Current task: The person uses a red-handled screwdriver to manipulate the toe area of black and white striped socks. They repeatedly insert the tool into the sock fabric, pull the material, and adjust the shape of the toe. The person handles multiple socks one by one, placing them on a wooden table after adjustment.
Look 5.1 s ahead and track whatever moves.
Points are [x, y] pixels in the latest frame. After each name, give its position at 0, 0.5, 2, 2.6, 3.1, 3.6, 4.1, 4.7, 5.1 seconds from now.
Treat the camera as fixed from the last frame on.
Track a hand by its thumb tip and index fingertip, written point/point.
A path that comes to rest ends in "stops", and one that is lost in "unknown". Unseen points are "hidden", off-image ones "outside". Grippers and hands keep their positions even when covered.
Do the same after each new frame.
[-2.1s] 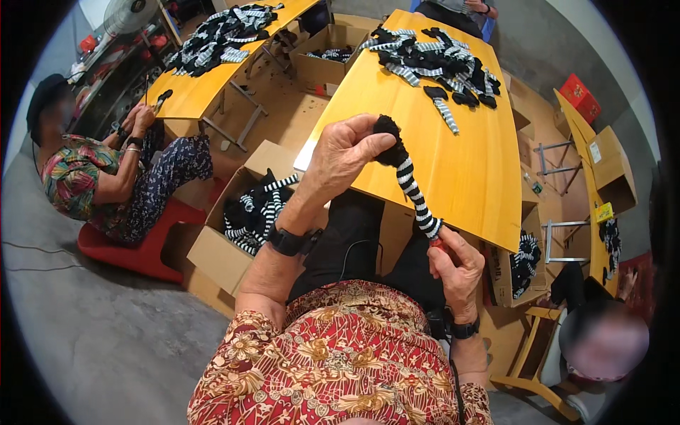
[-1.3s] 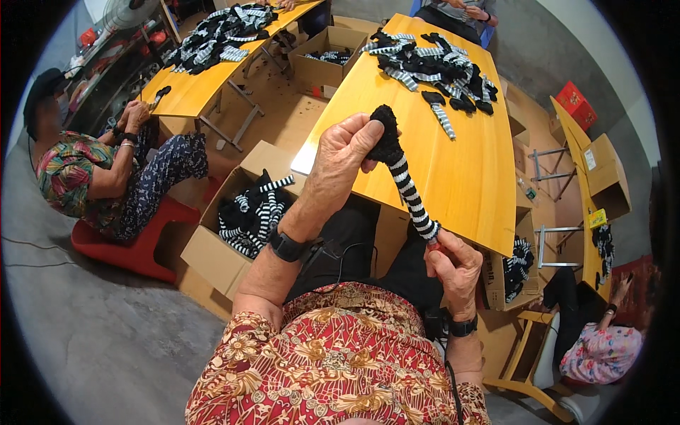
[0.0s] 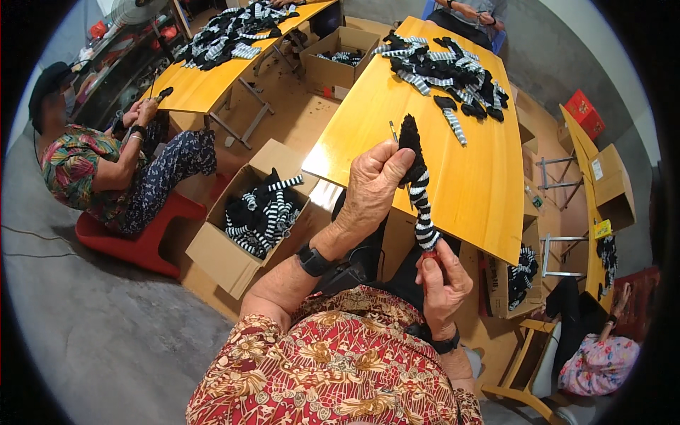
black and white striped sock: [418, 186] [413, 185] [418, 177] [410, 198] [428, 191] [423, 199] [428, 195] [403, 180] [421, 184]
red-handled screwdriver: [428, 255] [427, 252] [449, 245] [446, 268] [445, 259] [448, 262] [446, 260] [433, 261] [441, 257]
left hand: [411, 154]/[412, 167] [401, 153]/[401, 158] [369, 147]/[378, 115] [390, 160]/[391, 152] [410, 161]/[410, 167] [415, 173]/[420, 167] [420, 172]/[424, 163] [373, 132]/[398, 127] [409, 149]/[417, 141]
right hand: [429, 263]/[435, 238] [424, 262]/[431, 238] [444, 257]/[448, 233] [443, 278]/[443, 254] [445, 268]/[446, 242] [446, 271]/[443, 246] [445, 267]/[442, 242] [433, 269]/[436, 244] [439, 262]/[447, 240]

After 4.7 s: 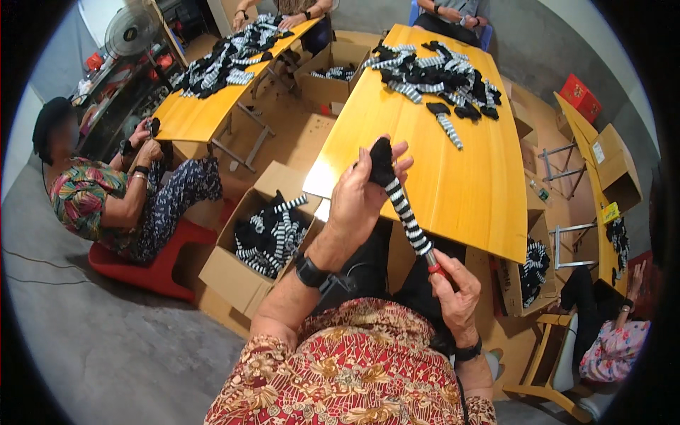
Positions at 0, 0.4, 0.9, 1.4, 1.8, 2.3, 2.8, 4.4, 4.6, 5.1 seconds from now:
black and white striped sock: [397, 194] [416, 196] [422, 204] [404, 203] [408, 201] [405, 199] [404, 194] [401, 202] [386, 215] [375, 194]
red-handled screwdriver: [435, 270] [443, 265] [434, 267] [436, 265] [432, 260] [424, 258] [423, 257] [435, 262] [443, 239] [454, 206]
left hand: [363, 151]/[389, 143] [399, 164]/[408, 154] [404, 170]/[405, 169] [392, 166]/[401, 168] [396, 170]/[409, 177] [391, 174]/[406, 176] [391, 171]/[397, 170] [388, 156]/[393, 161] [399, 171]/[397, 178] [374, 154]/[376, 150]
right hand: [435, 277]/[437, 253] [441, 270]/[446, 248] [436, 275]/[440, 253] [440, 272]/[441, 249] [436, 269]/[436, 245] [428, 266]/[432, 239] [422, 270]/[428, 242] [439, 268]/[441, 245] [444, 277]/[435, 261] [458, 211]/[459, 204]

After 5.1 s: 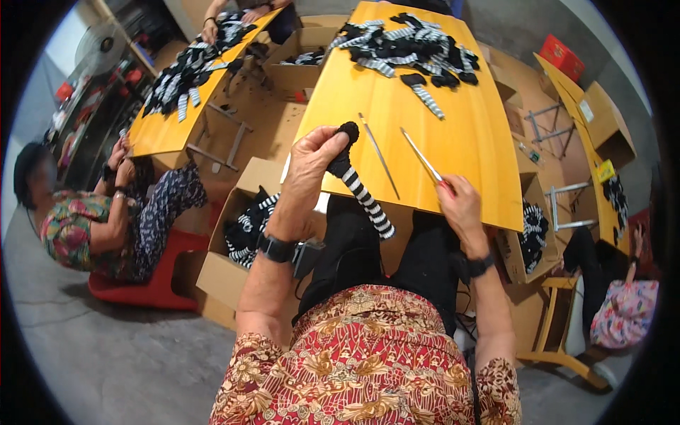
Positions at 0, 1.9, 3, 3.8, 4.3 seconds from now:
black and white striped sock: [352, 180] [394, 163] [399, 176] hidden hidden
red-handled screwdriver: [439, 181] [398, 161] stops
left hand: [344, 138]/[346, 133] [393, 160]/[391, 137] [387, 155]/[391, 157] [310, 189]/[314, 187] [312, 189]/[315, 188]
right hand: [446, 185]/[446, 177] [580, 372]/[593, 368] [424, 176]/[416, 172] [487, 40]/[482, 45] [379, 55]/[383, 40]

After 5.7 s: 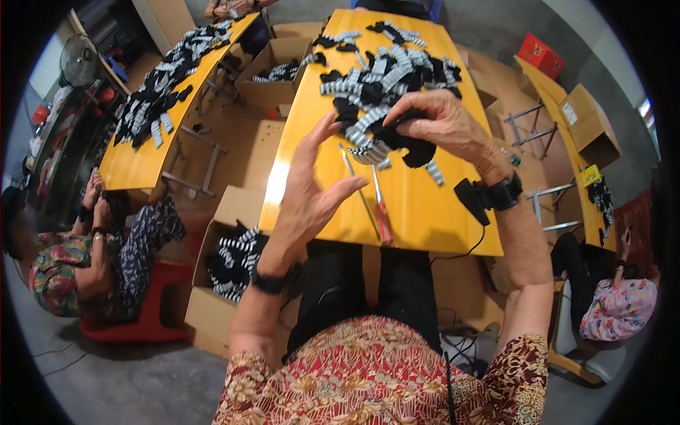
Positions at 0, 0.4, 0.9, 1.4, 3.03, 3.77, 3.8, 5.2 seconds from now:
black and white striped sock: [370, 149] [357, 193] [337, 202] [338, 207] [333, 215] [348, 221] stops
bunch of striped socks: [385, 90] [387, 108] stops
left hand: [362, 177]/[333, 121] [357, 200]/[362, 192] [331, 199]/[335, 190] [332, 200]/[338, 193] [343, 233]/[344, 229] [340, 238]/[342, 235] [341, 240]/[343, 238] [343, 230]/[341, 232]
right hand: [403, 125]/[390, 121] [408, 150]/[403, 135] [372, 233]/[369, 221] [364, 230]/[362, 227] [357, 234]/[355, 232] [347, 243]/[351, 239] [348, 244]/[352, 239] [359, 237]/[363, 241]

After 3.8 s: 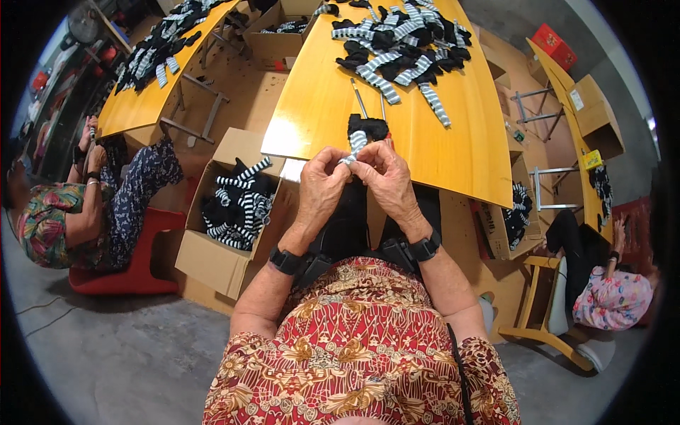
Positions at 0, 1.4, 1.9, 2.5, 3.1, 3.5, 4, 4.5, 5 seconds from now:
black and white striped sock: [358, 141] [359, 145] [346, 140] [341, 140] [360, 146] [356, 160] [360, 161] [358, 150] [349, 155]
left hand: [348, 162]/[350, 161] [351, 150]/[349, 153] [362, 157]/[358, 156] [362, 158]/[364, 157] [355, 156]/[354, 154] [349, 162]/[356, 157] [352, 157]/[353, 149] [359, 156]/[358, 153] [349, 153]/[348, 146]
right hand: [356, 163]/[360, 160] [368, 160]/[371, 165] [375, 156]/[371, 159] [379, 156]/[384, 157] [367, 157]/[365, 158] [363, 155]/[365, 162] [370, 152]/[368, 160] [376, 149]/[373, 152] [361, 161]/[358, 160]

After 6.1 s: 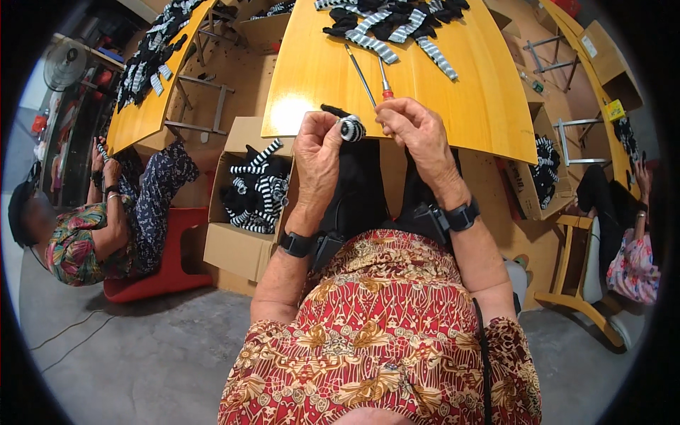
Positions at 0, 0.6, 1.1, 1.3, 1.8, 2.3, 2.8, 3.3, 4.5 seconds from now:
black and white striped sock: [348, 126] [360, 136] [367, 123] [364, 130] [362, 141] [351, 136] [354, 138] [367, 137] [362, 141]
left hand: [340, 121]/[337, 121] [350, 132]/[345, 125] [365, 141]/[362, 131] [361, 136]/[360, 134] [354, 137]/[353, 134] [348, 136]/[347, 135] [344, 138]/[344, 134] [359, 143]/[355, 132] [356, 142]/[352, 136]
right hand: [382, 116]/[378, 120] [370, 132]/[370, 132] [379, 130]/[378, 127] [377, 130]/[374, 127] [369, 130]/[365, 127] [363, 138]/[362, 137] [367, 134]/[369, 136] [382, 129]/[382, 127] [373, 129]/[373, 131]

